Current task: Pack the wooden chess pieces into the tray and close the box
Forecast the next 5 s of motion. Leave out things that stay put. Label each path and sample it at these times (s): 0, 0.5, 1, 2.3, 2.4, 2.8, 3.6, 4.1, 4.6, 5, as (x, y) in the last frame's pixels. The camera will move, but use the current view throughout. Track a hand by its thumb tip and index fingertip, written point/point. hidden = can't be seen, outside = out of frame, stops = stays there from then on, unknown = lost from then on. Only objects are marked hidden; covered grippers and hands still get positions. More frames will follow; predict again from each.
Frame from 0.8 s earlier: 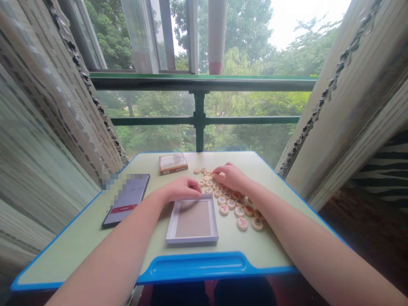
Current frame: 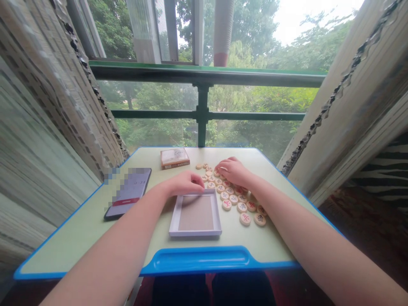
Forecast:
round wooden chess piece with red character: hidden hidden hidden hidden hidden hidden hidden hidden (235, 177) (228, 171)
right hand: (220, 170)/(215, 171) (217, 171)/(213, 170) (223, 173)/(218, 174) (221, 172)/(216, 172) (221, 171)/(216, 168) (227, 168)/(223, 165) (236, 173)/(230, 169) (240, 172)/(234, 170) (233, 176)/(234, 178) (228, 171)/(229, 168)

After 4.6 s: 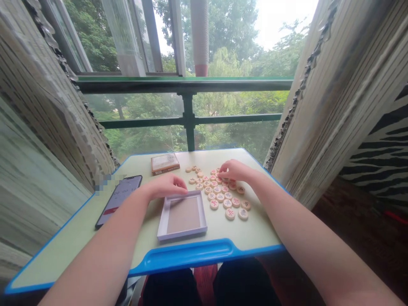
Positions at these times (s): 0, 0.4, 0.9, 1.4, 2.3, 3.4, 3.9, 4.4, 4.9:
shallow white cardboard tray: (183, 216) (183, 216) (183, 216) (183, 216) (190, 207) (192, 206) stops
round wooden chess piece with red character: (221, 176) (214, 171) (193, 196) (194, 193) (197, 190) (186, 187) (184, 184) (184, 183) (181, 187)
left hand: (187, 193)/(186, 193) (188, 189)/(187, 190) (183, 187)/(186, 187) (183, 186)/(187, 186) (198, 193)/(199, 191) (188, 189)/(184, 188) (186, 186)/(182, 182) (185, 186)/(184, 183) (181, 190)/(186, 188)
right hand: (219, 175)/(221, 177) (213, 171)/(215, 168) (193, 195)/(193, 194) (196, 191)/(196, 189) (200, 189)/(201, 191) (202, 191)/(200, 194) (203, 185)/(204, 184) (201, 175)/(206, 180) (217, 156)/(217, 159)

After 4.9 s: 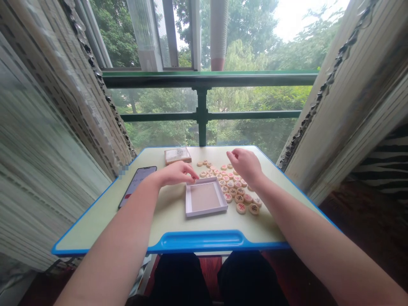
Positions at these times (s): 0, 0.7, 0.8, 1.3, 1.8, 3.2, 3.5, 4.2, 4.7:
round wooden chess piece with red character: hidden hidden hidden hidden hidden (233, 175) (209, 183) (207, 191) (205, 191)
right hand: (230, 152)/(230, 155) (213, 180)/(212, 180) (213, 179)/(213, 180) (213, 178)/(214, 178) (218, 167)/(221, 169) (233, 174)/(233, 174) (209, 186)/(208, 186) (207, 191)/(208, 190) (206, 192)/(207, 189)

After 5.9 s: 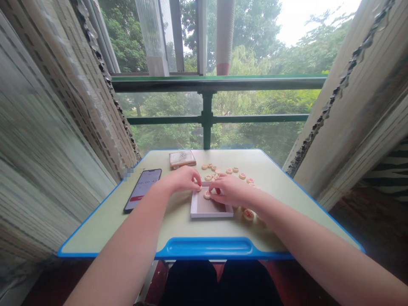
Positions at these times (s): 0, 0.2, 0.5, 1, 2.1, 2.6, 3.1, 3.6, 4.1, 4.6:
round wooden chess piece with red character: (207, 196) (207, 197) (207, 197) (201, 197) stops
left hand: (199, 189)/(200, 188) (199, 188)/(200, 187) (196, 180)/(199, 179) (196, 181)/(198, 182) (197, 182)/(193, 185) (196, 182)/(193, 185) (199, 177)/(193, 183) (202, 171)/(207, 173) (198, 176)/(203, 177) (199, 183)/(203, 184)
right hand: (209, 196)/(210, 195) (209, 196)/(209, 194) (210, 196)/(209, 192) (208, 196)/(208, 197) (208, 200)/(200, 196) (209, 200)/(201, 195) (228, 173)/(225, 176) (244, 177)/(243, 176) (228, 175)/(230, 174) (227, 175)/(227, 172)

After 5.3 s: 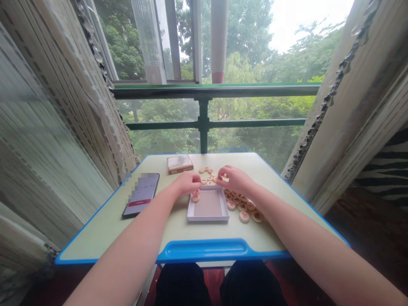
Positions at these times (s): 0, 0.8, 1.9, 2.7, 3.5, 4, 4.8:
left hand: (198, 185)/(200, 187) (208, 180)/(206, 181) (195, 182)/(199, 182) (197, 191)/(202, 189) (192, 190)/(204, 186) (196, 194)/(204, 189) (195, 192)/(203, 188)
right hand: (217, 180)/(220, 178) (212, 185)/(213, 180) (209, 186)/(209, 183) (198, 197)/(198, 193) (201, 196)/(200, 193) (214, 191)/(216, 191) (216, 191)/(217, 192)

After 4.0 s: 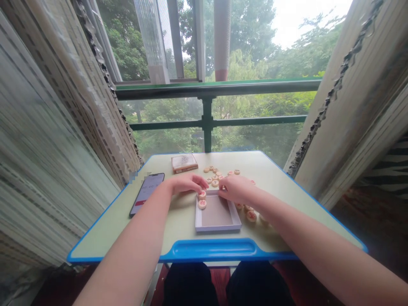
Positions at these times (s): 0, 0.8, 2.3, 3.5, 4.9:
left hand: (202, 194)/(209, 189) (201, 192)/(208, 188) (205, 182)/(208, 185) (205, 184)/(208, 185) (198, 187)/(206, 186)
right hand: (220, 191)/(222, 191) (221, 191)/(223, 192) (233, 174)/(229, 173) (244, 172)/(239, 172) (244, 177)/(234, 177)

